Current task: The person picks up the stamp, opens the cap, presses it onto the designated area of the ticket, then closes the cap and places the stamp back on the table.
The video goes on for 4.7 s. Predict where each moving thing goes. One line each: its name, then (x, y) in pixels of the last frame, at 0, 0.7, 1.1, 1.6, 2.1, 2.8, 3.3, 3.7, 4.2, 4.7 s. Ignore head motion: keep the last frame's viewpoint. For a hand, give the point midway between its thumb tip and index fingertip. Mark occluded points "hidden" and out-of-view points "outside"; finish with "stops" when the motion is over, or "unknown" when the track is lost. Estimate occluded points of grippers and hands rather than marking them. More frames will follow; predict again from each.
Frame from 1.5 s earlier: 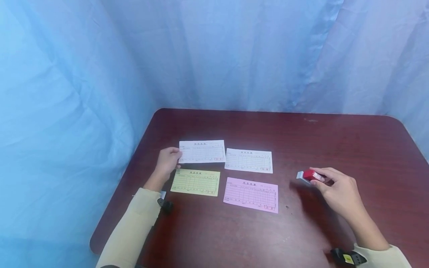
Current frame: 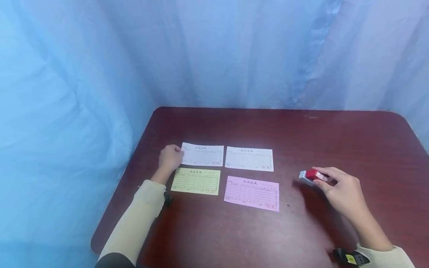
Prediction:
small grey stamp cap: (163, 195) (163, 195) (163, 195) (163, 195) (163, 193) (171, 184) (182, 182) (194, 182) (209, 181) (225, 182)
left hand: (186, 151) (174, 157) (167, 177) (168, 193) (167, 194) (175, 179) (190, 178) (199, 176) (211, 175) (228, 177)

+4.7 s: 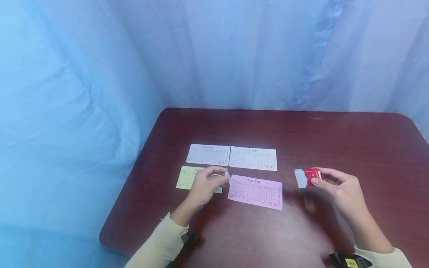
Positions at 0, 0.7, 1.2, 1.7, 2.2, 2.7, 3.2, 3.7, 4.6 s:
red and grey stamp: (308, 177) (306, 178) (305, 179) (298, 179) (294, 180) (287, 182) (284, 182) (286, 182) hidden
small grey stamp cap: (229, 179) (241, 181) (245, 181) (258, 181) (265, 182) (272, 184) (271, 184) (274, 183) hidden
left hand: (232, 175) (245, 177) (249, 177) (261, 176) (268, 177) (274, 179) stops
right hand: (314, 175) (312, 176) (311, 177) (304, 177) (300, 177) (294, 178) stops

